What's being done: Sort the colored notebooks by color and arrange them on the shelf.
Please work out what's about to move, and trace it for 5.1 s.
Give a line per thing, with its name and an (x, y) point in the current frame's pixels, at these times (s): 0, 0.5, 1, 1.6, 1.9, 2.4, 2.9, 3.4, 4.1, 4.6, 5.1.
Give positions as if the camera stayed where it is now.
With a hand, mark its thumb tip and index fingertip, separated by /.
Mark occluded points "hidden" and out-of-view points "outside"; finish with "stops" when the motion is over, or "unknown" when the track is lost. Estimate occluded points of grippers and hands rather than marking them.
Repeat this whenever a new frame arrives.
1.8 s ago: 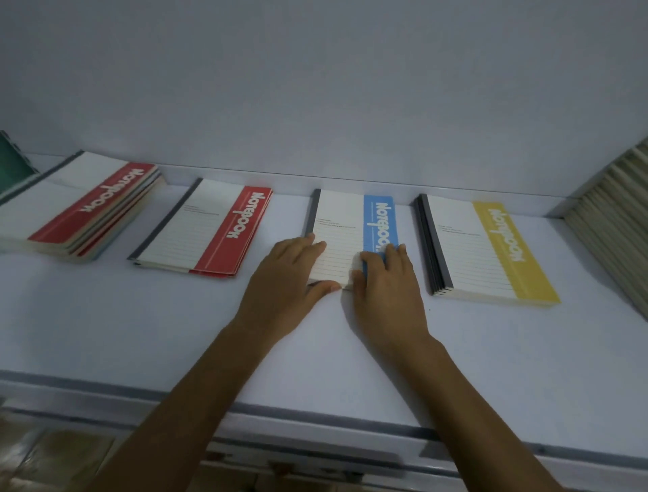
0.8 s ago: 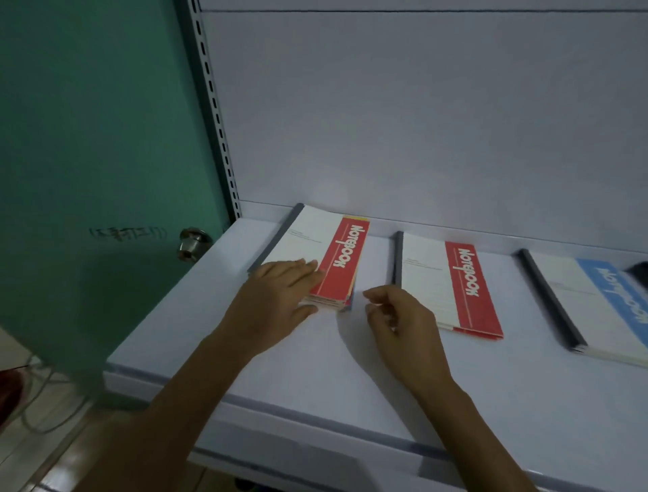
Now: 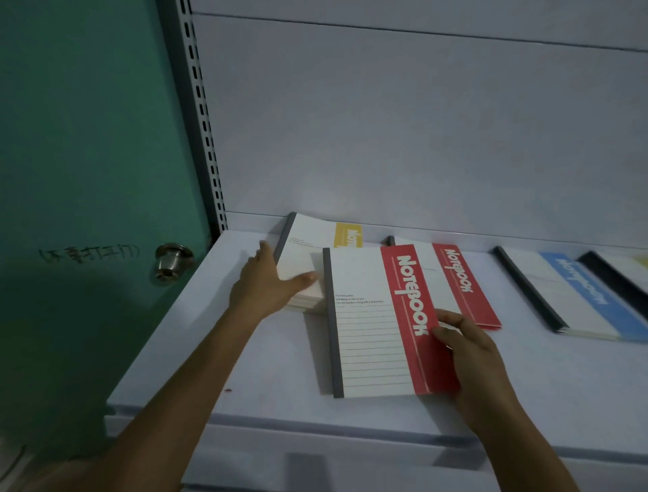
red-striped notebook: (390, 321) (399, 310) (465, 274) (441, 281) (437, 280) (431, 278) stops
yellow-striped notebook: (314, 249) (300, 234) (354, 259) (395, 268) (493, 264) outside outside outside outside stops
left hand: (317, 272)/(263, 238) (266, 252)/(264, 234) (324, 282)/(316, 263) (369, 290)/(363, 273) (471, 283)/(469, 265) outside outside outside outside outside/(411, 456) (298, 348)/(266, 299)
right hand: (435, 319)/(427, 317) (447, 321)/(442, 320) (516, 276)/(509, 273) (480, 278)/(481, 269) (550, 266)/(528, 263) outside outside outside outside outside/(528, 449) (331, 302)/(341, 282)

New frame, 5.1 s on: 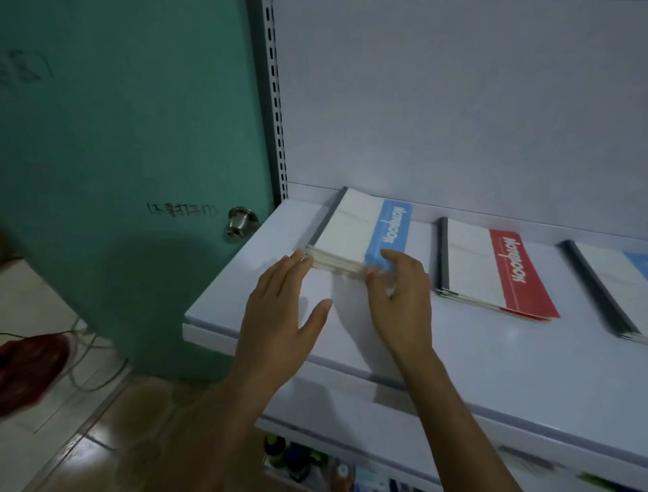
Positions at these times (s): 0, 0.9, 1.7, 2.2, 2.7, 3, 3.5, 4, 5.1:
blue-striped notebook: (362, 229) (376, 276) (395, 318) outside outside outside outside (647, 297) (647, 297)
yellow-striped notebook: hidden (351, 203) (331, 204) (550, 436) outside (618, 252) (607, 223) outside outside
left hand: (332, 297)/(310, 254) (338, 224)/(339, 220) (297, 209)/(302, 190) (480, 427)/(498, 414) (620, 416)/(632, 388) (568, 260)/(573, 238) (570, 229)/(573, 212) outside outside
right hand: (369, 266)/(381, 250) (375, 277)/(425, 278) (431, 340)/(459, 343) outside outside outside outside outside outside

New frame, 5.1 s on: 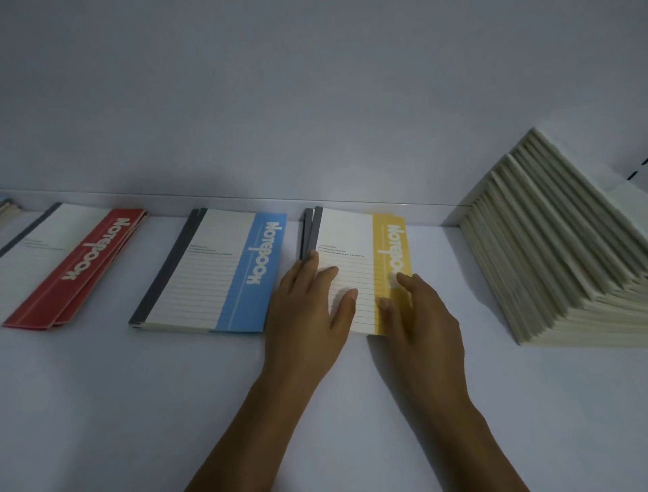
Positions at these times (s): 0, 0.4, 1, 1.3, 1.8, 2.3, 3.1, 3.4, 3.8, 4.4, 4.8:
blue-striped notebook: outside outside outside outside outside outside outside outside outside outside (45, 454)
left hand: (353, 291)/(333, 266) (351, 289)/(335, 266) outside outside outside outside outside outside outside outside outside
right hand: (381, 295)/(392, 275) (387, 293)/(400, 269) outside outside outside outside outside outside outside outside outside

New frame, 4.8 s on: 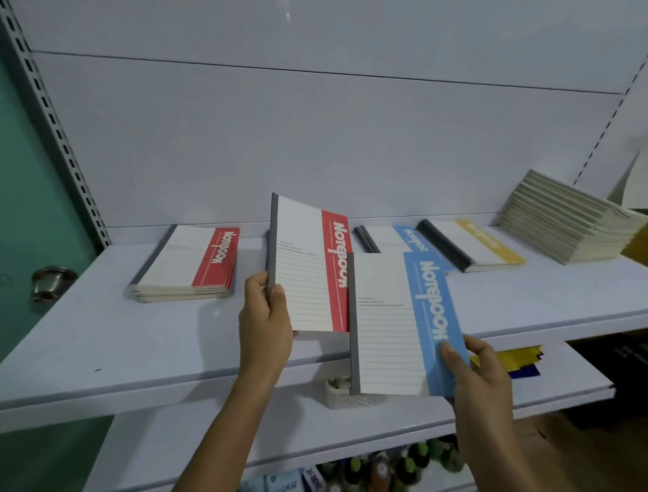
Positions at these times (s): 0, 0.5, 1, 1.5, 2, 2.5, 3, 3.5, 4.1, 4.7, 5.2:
blue-striped notebook: (407, 324) (411, 248) (406, 241) (402, 251) stops
red-striped notebook: (312, 266) (308, 251) (310, 250) (303, 253) stops
red-striped notebook: (189, 257) (189, 257) (189, 257) (189, 257) (189, 257) (189, 257) (189, 257) (189, 257) (199, 271) (174, 326) (203, 338)
red-striped notebook: hidden hidden hidden hidden hidden hidden hidden hidden (185, 222) (149, 254) (93, 266)
left hand: (278, 281)/(277, 273) (285, 252)/(272, 238) (352, 240)/(337, 224) (405, 273)/(378, 253) (415, 268)/(385, 237) (295, 296)/(262, 267) (146, 339)/(126, 304) (185, 288)/(184, 281) (167, 250)/(164, 257) (118, 261)/(119, 263) (28, 282)/(45, 282)
right hand: (445, 336)/(452, 334) (439, 252)/(446, 251) (433, 234)/(435, 233) (427, 255)/(430, 243) (430, 244)/(429, 234) (331, 291)/(330, 274) (225, 331)/(235, 305) (207, 261)/(228, 244) (203, 270)/(232, 273) (196, 326)/(218, 326) (251, 342)/(245, 339)

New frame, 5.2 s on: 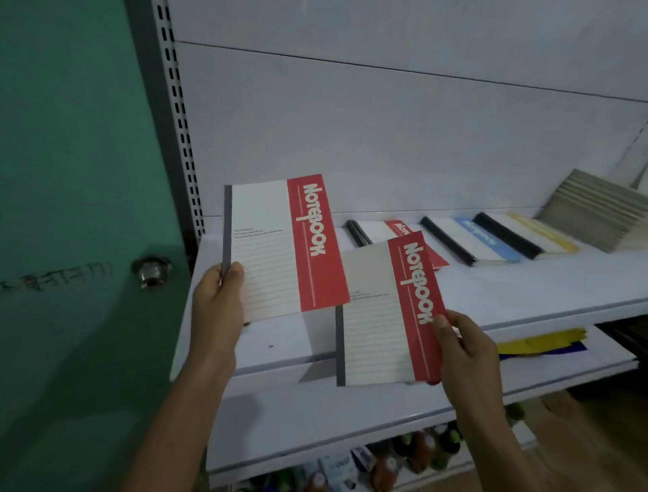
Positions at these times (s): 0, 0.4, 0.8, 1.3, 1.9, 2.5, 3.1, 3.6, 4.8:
red-striped notebook: (393, 310) (562, 341) (500, 304) (428, 240) hidden hidden hidden hidden hidden
red-striped notebook: (283, 249) (486, 345) (493, 309) (424, 242) (397, 240) (399, 241) (405, 242) (407, 240) (399, 238)
yellow-striped notebook: (309, 242) (309, 242) (309, 242) (309, 242) (309, 242) (309, 242) (309, 242) (309, 242) (320, 272)
left hand: (237, 263)/(251, 262) (466, 363)/(451, 331) (485, 324)/(461, 292) (418, 249)/(401, 235) (399, 241)/(370, 223) (422, 267)/(378, 236) (393, 268)/(383, 258) (395, 273)/(374, 249) (314, 298)/(303, 287)
right hand: (442, 312)/(427, 311) (589, 366)/(556, 368) (532, 333)/(539, 320) (452, 241)/(457, 236) (420, 248)/(422, 242) (417, 247)/(420, 239) (423, 269)/(425, 255) (423, 266)/(427, 254) (347, 279)/(349, 282)

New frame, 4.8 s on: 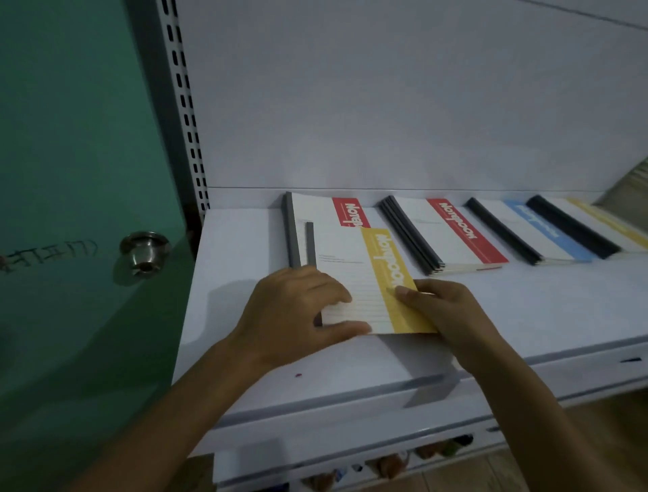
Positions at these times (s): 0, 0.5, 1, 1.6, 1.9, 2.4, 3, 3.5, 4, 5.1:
yellow-striped notebook: (367, 279) (374, 279) (411, 291) outside outside (618, 220) (597, 207) outside (644, 224) outside
red-striped notebook: (326, 212) (310, 218) (312, 217) (554, 322) (575, 286) (448, 234) (449, 232) (436, 237) stops
left hand: (362, 318)/(342, 296) (304, 246)/(285, 260) (282, 237)/(277, 248) (562, 370)/(560, 358) (595, 332)/(592, 311) (437, 239)/(418, 222) (497, 228)/(490, 219) (643, 222)/(644, 238) outside/(601, 238) outside/(647, 241)
right hand: (397, 286)/(396, 287) (418, 285)/(415, 284) (461, 297)/(451, 293) outside outside outside (624, 212)/(617, 209) outside (643, 242)/(619, 229) outside

